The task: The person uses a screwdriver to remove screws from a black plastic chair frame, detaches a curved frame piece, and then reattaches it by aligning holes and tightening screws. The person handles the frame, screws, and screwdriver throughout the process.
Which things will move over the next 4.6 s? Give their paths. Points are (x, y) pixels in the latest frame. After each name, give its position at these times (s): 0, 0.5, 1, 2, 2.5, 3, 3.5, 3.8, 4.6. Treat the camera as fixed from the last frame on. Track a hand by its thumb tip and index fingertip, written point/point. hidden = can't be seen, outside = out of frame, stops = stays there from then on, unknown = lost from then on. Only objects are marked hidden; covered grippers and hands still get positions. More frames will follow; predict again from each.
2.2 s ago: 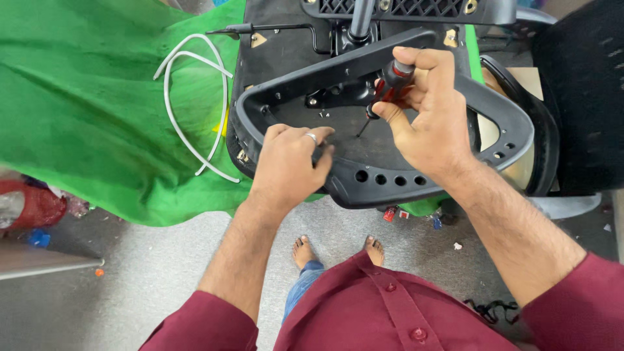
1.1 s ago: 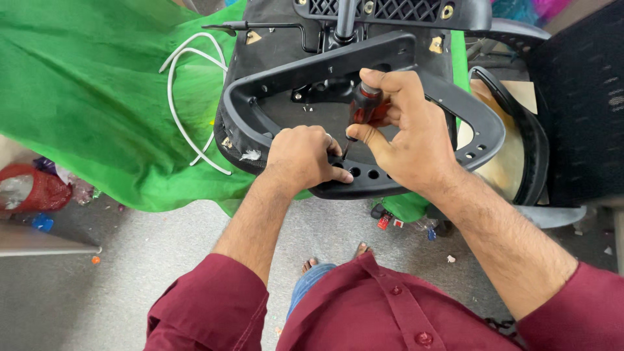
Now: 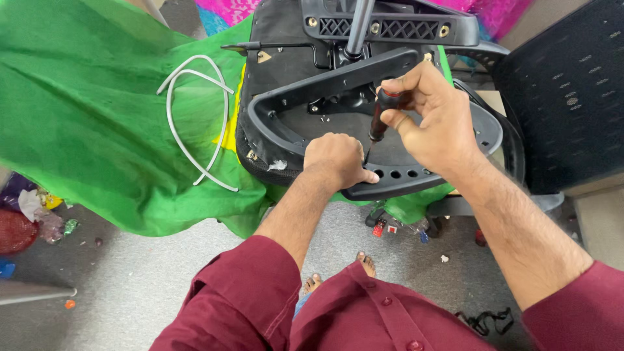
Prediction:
red and black screwdriver: (382, 115) (381, 116) (377, 117) (384, 113) (383, 125) (381, 131) stops
left hand: (377, 184)/(352, 170) (371, 178)/(353, 167) (352, 169)/(351, 166) (357, 168)/(361, 168) (357, 176)/(361, 173) stops
right hand: (383, 112)/(390, 87) (382, 116)/(396, 92) (365, 122)/(390, 98) (379, 123)/(386, 84) (373, 123)/(384, 101) (371, 134)/(376, 109) (370, 141)/(374, 116) (372, 139)/(371, 109) (384, 121)/(377, 100)

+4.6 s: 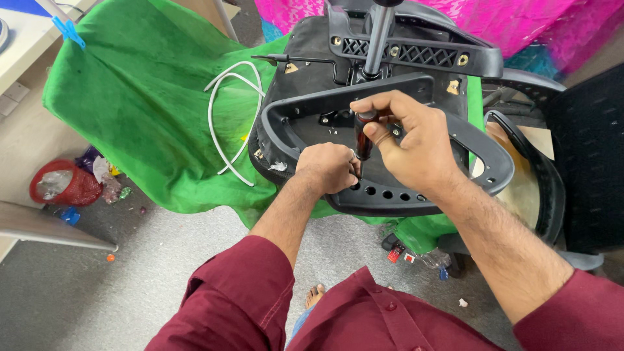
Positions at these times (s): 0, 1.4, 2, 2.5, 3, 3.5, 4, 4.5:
red and black screwdriver: (365, 137) (363, 134) (365, 132) (370, 128) (400, 116) (409, 119) (425, 122) (452, 121)
left hand: (352, 183)/(355, 179) (352, 185)/(355, 180) (352, 183)/(356, 179) (363, 185)/(356, 178) (357, 183)/(354, 178) (354, 149)/(350, 147) (326, 126)/(327, 127) (327, 119)/(331, 115)
right hand: (367, 126)/(361, 106) (361, 127)/(358, 106) (369, 128)/(360, 104) (372, 120)/(366, 94) (394, 108)/(407, 85) (399, 118)/(417, 94) (416, 121)/(444, 102) (440, 126)/(480, 95)

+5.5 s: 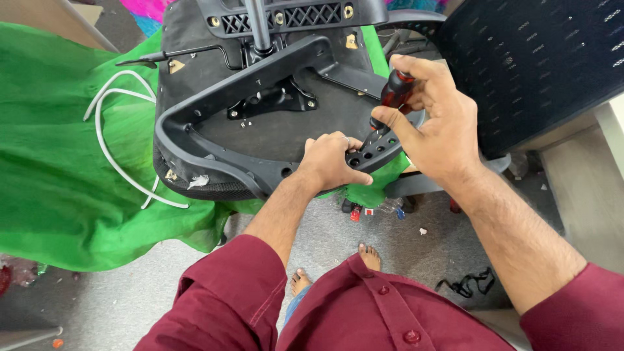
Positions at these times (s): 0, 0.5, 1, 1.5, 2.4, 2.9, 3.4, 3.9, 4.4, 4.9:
red and black screwdriver: (389, 102) (383, 105) (378, 110) (372, 112) (360, 110) (367, 102) (367, 101) (373, 98) stops
right hand: (377, 112)/(398, 62) (370, 118)/(389, 65) (366, 111)/(379, 79) (375, 110)/(375, 83) (369, 109)/(365, 86) (373, 98)/(372, 69) (365, 101)/(373, 73) (369, 99)/(384, 73) (369, 98)/(391, 70) (370, 103)/(393, 71)

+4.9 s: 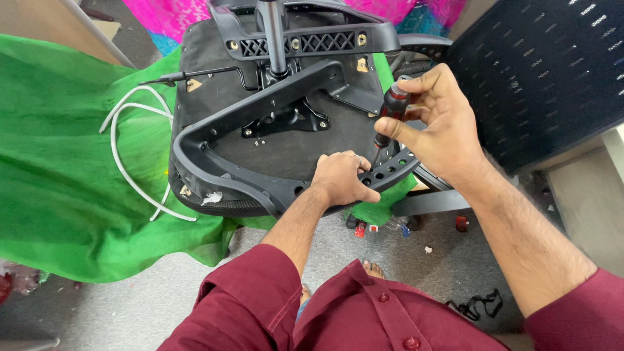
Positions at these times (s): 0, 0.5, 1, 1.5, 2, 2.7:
right hand: (386, 122)/(409, 93) (387, 120)/(404, 90) (388, 117)/(405, 82) (397, 113)/(403, 85) (386, 119)/(407, 91) (389, 118)/(400, 87)

